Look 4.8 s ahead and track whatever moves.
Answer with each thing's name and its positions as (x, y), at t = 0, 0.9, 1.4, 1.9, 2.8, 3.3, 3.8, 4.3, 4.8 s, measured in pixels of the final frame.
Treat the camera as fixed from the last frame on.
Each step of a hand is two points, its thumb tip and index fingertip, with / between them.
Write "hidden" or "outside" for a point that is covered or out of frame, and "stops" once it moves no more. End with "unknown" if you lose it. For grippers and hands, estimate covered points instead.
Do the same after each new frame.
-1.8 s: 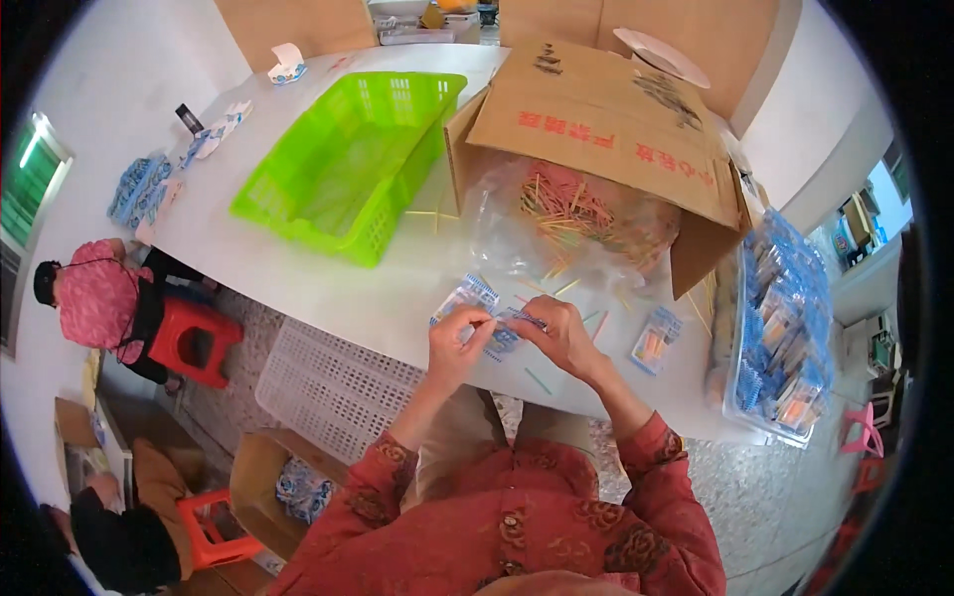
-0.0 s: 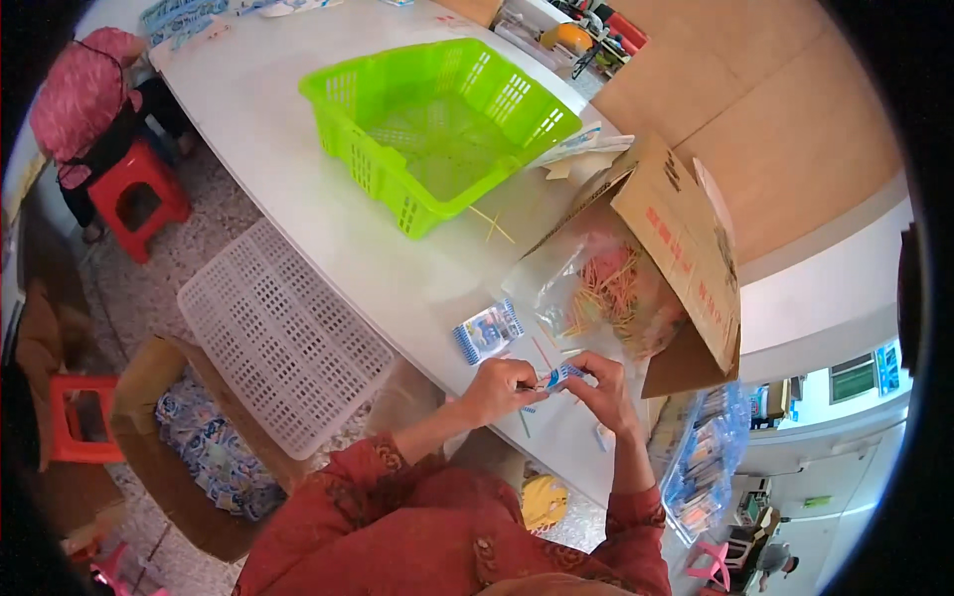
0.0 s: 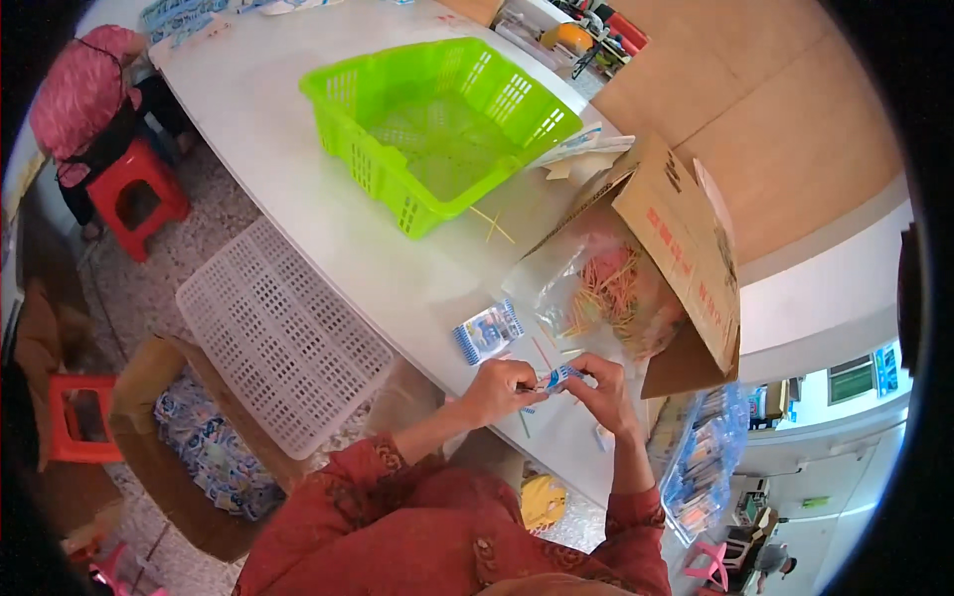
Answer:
blue and white plastic pouch: (555, 380) (518, 361) (532, 382) (529, 391) (515, 369) (512, 372) stops
left hand: (538, 395)/(527, 388) (509, 369)/(494, 368) (517, 386)/(507, 383) (514, 392)/(516, 389) (513, 378)/(516, 363) (512, 380)/(514, 363) stops
right hand: (563, 381)/(563, 370) (550, 373)/(554, 345) (557, 398)/(560, 387) (544, 398)/(551, 396) (556, 298)/(559, 276) (572, 321)/(565, 294) (554, 296)/(559, 278) (548, 277)/(548, 277) (568, 284)/(569, 285)

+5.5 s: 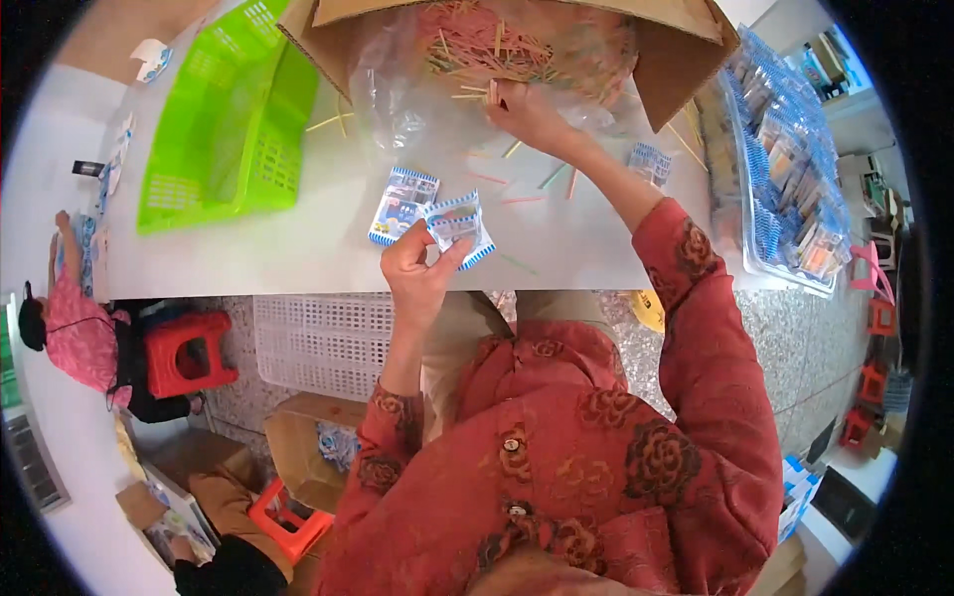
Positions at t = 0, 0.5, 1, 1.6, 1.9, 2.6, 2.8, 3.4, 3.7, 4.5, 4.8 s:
blue and white plastic pouch: (461, 229) (477, 208) (496, 201) (498, 185) (501, 161) (489, 167) (483, 170) (477, 175) (489, 174) (509, 191) (540, 207)
bunch of colored sticks: (493, 94) (520, 110) (537, 136) (519, 142) (507, 134) (494, 141) (489, 146) (480, 160) (489, 181) (510, 203) (574, 203)
left hand: (466, 239)/(456, 229) (478, 219)/(464, 219) (489, 213)/(477, 213) (494, 198)/(484, 195) (494, 172)/(482, 178) (488, 176)/(482, 181) (484, 177)/(476, 182) (478, 182)/(477, 167) (467, 176)/(469, 172) (500, 195)/(497, 188) (509, 212)/(506, 203)
right hand: (485, 98)/(501, 105) (513, 110)/(505, 121) (523, 142)/(513, 150) (505, 150)/(499, 146) (510, 114)/(492, 112) (525, 104)/(510, 94) (521, 109)/(508, 100) (503, 116)/(492, 100) (510, 145)/(512, 142) (514, 170)/(509, 171) (553, 206)/(546, 191)

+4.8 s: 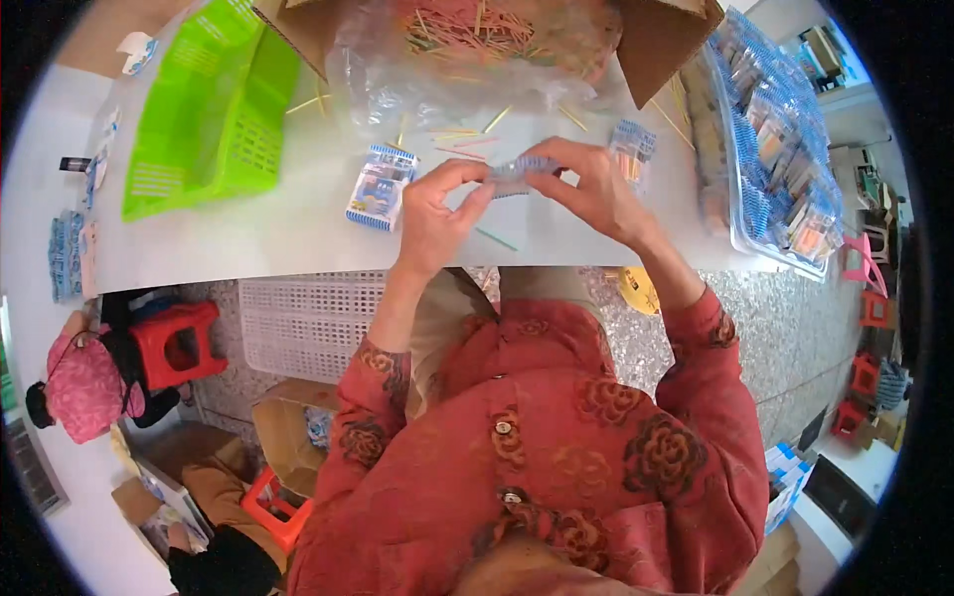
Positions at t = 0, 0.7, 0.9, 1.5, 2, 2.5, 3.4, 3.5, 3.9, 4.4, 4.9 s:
blue and white plastic pouch: (514, 176) (619, 180) stops
blue and white plastic pouch: (382, 186) (382, 186) (382, 186) (385, 184) (381, 176) (434, 199) (461, 201) (464, 202) (475, 217) (484, 243) (498, 242)
bunch of colored sticks: (548, 174) (619, 182) stops
left hand: (489, 187)/(486, 178) (416, 181)/(409, 166) (365, 185)/(343, 173) (373, 191)/(355, 184) (359, 179)/(352, 183) (405, 209)/(411, 213) (454, 222)/(448, 216) (457, 222)/(450, 216) (466, 227)/(459, 224) (475, 243)/(469, 243) (486, 253)/(479, 250)
right hand: (534, 181)/(527, 166) (627, 179)/(626, 172) (629, 174)/(641, 157) (590, 182)/(587, 166) (546, 195)/(537, 187) (450, 182)/(452, 170) (473, 194)/(460, 154) (482, 201)/(468, 158) (493, 213)/(482, 197) (496, 230)/(488, 218) (511, 241)/(507, 231)

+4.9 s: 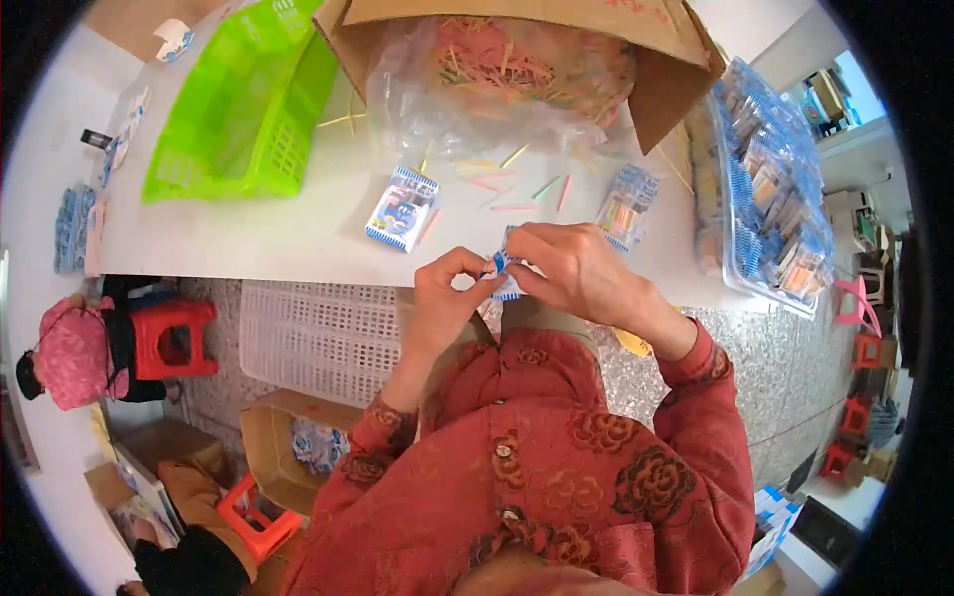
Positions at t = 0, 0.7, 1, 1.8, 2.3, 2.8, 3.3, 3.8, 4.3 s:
blue and white plastic pouch: (507, 268) (442, 250) (457, 256) (453, 293) (470, 290) (473, 281) (462, 250) (496, 230) (511, 231)
bunch of colored sticks: hidden hidden hidden hidden hidden (461, 73) (527, 195) (552, 195) (563, 188)
left hand: (493, 279)/(487, 276) (459, 257)/(453, 242) (455, 266)/(451, 253) (451, 297)/(448, 289) (466, 291)/(462, 282) (470, 287)/(469, 275) (465, 257)/(460, 245) (492, 241)/(489, 231) (496, 241)/(489, 236)
right hand: (520, 267)/(517, 257) (463, 238)/(452, 224) (472, 87)/(466, 80) (513, 169)/(497, 146) (384, 48)/(377, 31) (451, 81)/(449, 77) (526, 198)/(525, 191) (545, 193)/(537, 195) (558, 180)/(546, 176)

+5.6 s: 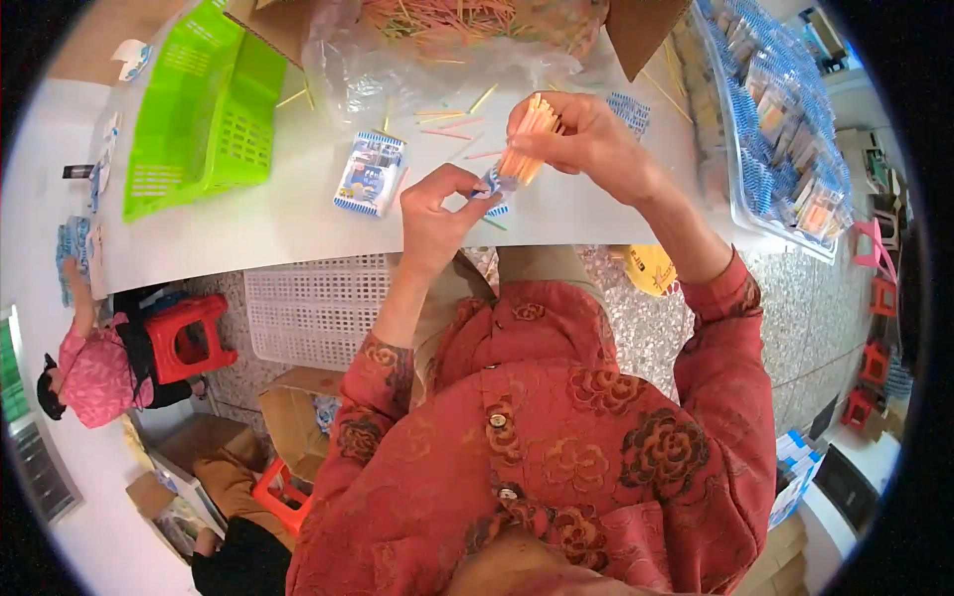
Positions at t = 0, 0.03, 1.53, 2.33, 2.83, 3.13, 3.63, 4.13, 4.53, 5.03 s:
blue and white plastic pouch: (496, 188) (496, 188) (503, 134) (490, 128) (480, 138) (490, 144) (494, 161) (482, 155) (473, 150) (539, 161)
bunch of colored sticks: (528, 140) (528, 140) (514, 90) (491, 119) (483, 145) (489, 152) (493, 169) (480, 166) (475, 165) (535, 171)
single pale stick: hidden hidden hidden hidden (496, 104) (506, 108) (500, 119) (510, 120) (553, 137) (580, 151)
left hand: (489, 198)/(478, 191) (489, 197)/(479, 191) (495, 155)/(487, 153) (484, 156)/(484, 140) (451, 148)/(449, 145) (461, 149)/(460, 147) (471, 160)/(472, 154) (461, 159)/(460, 152) (444, 145)/(449, 143) (528, 167)/(523, 152)
right hand: (516, 141)/(510, 139) (517, 140)/(511, 139) (500, 74)/(485, 55) (517, 111)/(507, 100) (520, 114)/(509, 107) (522, 111)/(510, 101) (504, 128)/(500, 120) (520, 113)/(517, 106) (554, 123)/(540, 123) (549, 162)/(569, 175)

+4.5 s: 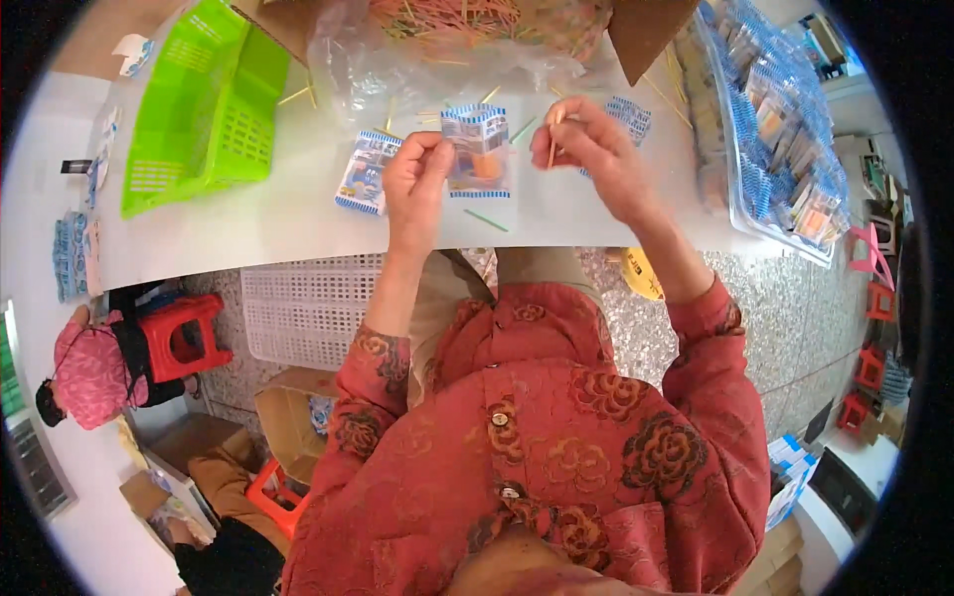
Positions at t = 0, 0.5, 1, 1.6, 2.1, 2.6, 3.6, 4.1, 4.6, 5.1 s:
blue and white plastic pouch: (475, 150) (543, 162) (586, 181) (604, 171) (605, 160) stops
blue and white plastic pouch: (368, 171) (368, 171) (368, 171) (368, 171) (368, 171) (372, 168) (415, 190) (431, 190) (436, 189) (457, 192)
bunch of colored sticks: (477, 165) (537, 173) (577, 188) (599, 172) (604, 165) (604, 165) (604, 165) (604, 165) hidden hidden
single pale stick: (555, 139) (580, 154) (624, 180) (643, 164) (596, 184) (507, 193) (463, 137) hidden hidden hidden
left hand: (445, 146)/(451, 144) (529, 168)/(524, 154) (567, 198)/(570, 180) (577, 192)/(576, 151) (370, 170)/(338, 155) (363, 167)/(347, 165) (404, 187)/(405, 188) (432, 199)/(423, 195) (448, 197)/(434, 204) (456, 201)/(444, 206)
right hand: (557, 125)/(542, 125) (550, 164)/(569, 177) (591, 187)/(616, 200) (617, 168)/(629, 171) (578, 184)/(578, 176) (493, 201)/(495, 198) (436, 162)/(442, 152) (448, 170)/(438, 155) (457, 175)/(444, 159) (527, 83)/(480, 118)

